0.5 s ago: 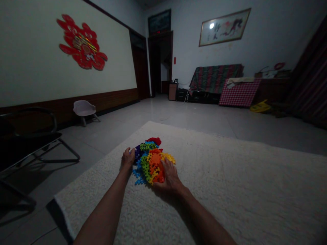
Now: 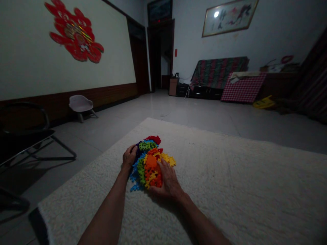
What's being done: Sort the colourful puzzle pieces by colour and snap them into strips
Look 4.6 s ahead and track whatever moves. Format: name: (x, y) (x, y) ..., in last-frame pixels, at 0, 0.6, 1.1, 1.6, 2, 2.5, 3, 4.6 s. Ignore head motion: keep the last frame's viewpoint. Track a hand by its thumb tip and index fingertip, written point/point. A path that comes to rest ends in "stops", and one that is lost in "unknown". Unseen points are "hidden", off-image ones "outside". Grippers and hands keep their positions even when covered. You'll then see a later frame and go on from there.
left hand: (136, 147)/(137, 146) (143, 144)/(146, 144) (149, 144)/(153, 144) (145, 144)/(149, 143) (142, 144)/(145, 144) (136, 143)/(140, 143) (136, 143)/(137, 143) (163, 136)/(160, 136)
right hand: (152, 189)/(157, 162) (153, 184)/(159, 160) (153, 176)/(166, 156) (152, 176)/(163, 157) (151, 173)/(161, 156) (139, 161)/(147, 147) (166, 147)/(169, 140) (166, 151)/(170, 142)

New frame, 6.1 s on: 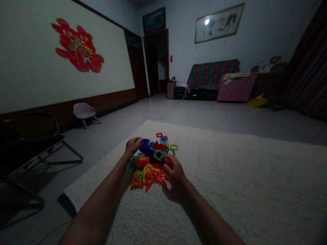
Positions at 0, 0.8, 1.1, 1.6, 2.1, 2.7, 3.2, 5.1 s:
pile of colourful puzzle pieces: (153, 162) (155, 161) (157, 161) (163, 163) (164, 164) (161, 166) (161, 158) (199, 169)
left hand: (141, 139)/(143, 140) (142, 152)/(144, 153) (147, 150)/(149, 151) (158, 143)/(161, 147) (162, 145)/(164, 147) (147, 159)/(150, 161) (153, 154)/(157, 156) (201, 143)/(202, 148)
right hand: (165, 164)/(163, 157) (161, 175)/(165, 157) (163, 169)/(170, 154) (167, 165)/(175, 153) (173, 162)/(179, 154) (174, 165)/(178, 157) (163, 166)/(170, 158) (211, 153)/(217, 149)

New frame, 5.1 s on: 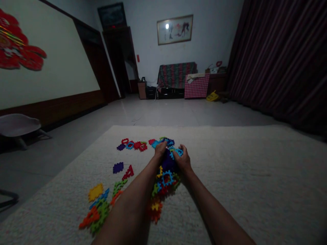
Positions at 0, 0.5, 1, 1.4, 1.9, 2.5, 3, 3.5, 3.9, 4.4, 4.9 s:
pile of colourful puzzle pieces: (165, 170) (160, 180) (146, 193) (153, 183) (164, 176) (173, 170) (171, 170) (171, 170) (173, 170) (172, 168) (173, 167)
purple square puzzle piece: (118, 167) (118, 167) (118, 167) (118, 167) (118, 167) (118, 167) (121, 166) (141, 170) hidden hidden hidden
left hand: (166, 141)/(168, 146) (145, 142)/(147, 145) unknown
right hand: (174, 151)/(179, 145) (193, 157)/(198, 151) (148, 193)/(145, 181) outside/(106, 212) (140, 199)/(135, 186) (178, 167)/(178, 156) (153, 199)/(146, 192) (136, 220)/(132, 216) (154, 189)/(148, 185) (182, 159)/(180, 153) (192, 156)/(192, 153)

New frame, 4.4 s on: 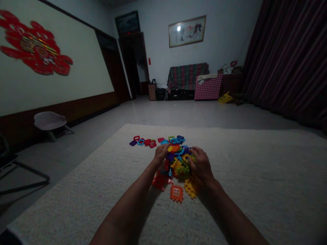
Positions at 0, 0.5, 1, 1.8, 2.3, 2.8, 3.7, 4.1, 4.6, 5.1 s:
pile of colourful puzzle pieces: (179, 163) (180, 164) (179, 165) (179, 165) (179, 168) (178, 165) (183, 170) (180, 170) (179, 168) (182, 170)
right hand: (189, 156)/(187, 150) (199, 155)/(199, 152) (198, 155)/(197, 152) (198, 155)/(197, 152) (198, 155)/(197, 153) (199, 154)/(197, 152) (201, 153)/(200, 151) stops

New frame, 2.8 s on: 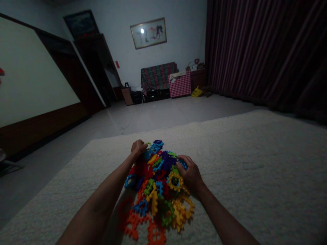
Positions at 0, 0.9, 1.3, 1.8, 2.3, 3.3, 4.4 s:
pile of colourful puzzle pieces: (157, 182) (165, 186) (159, 189) (158, 186) (163, 187) (166, 180) (170, 177)
left hand: (146, 146)/(145, 145) (162, 147)/(161, 142) (166, 149)/(166, 146) unknown
right hand: (178, 162)/(176, 159) (181, 160)/(179, 156) (181, 159)/(180, 155) (181, 159)/(180, 155) (180, 159)/(180, 155) (182, 165)/(181, 160) (183, 177)/(183, 167)

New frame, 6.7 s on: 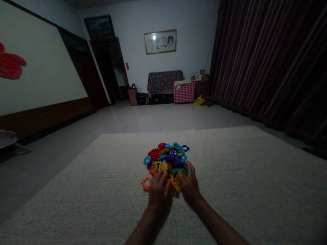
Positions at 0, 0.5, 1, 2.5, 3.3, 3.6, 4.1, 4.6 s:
pile of colourful puzzle pieces: (166, 165) (167, 168) (167, 166) (170, 169) stops
left hand: (166, 182)/(166, 173) (157, 191)/(151, 176) (159, 181)/(160, 176) (154, 158)/(153, 153) (152, 157)/(153, 154) stops
right hand: (180, 172)/(184, 162) (173, 199)/(178, 173) (174, 195)/(169, 176) (174, 147)/(174, 146) (160, 144)/(162, 148) (167, 142)/(168, 146) (177, 148)/(177, 144) (176, 147)/(174, 145)

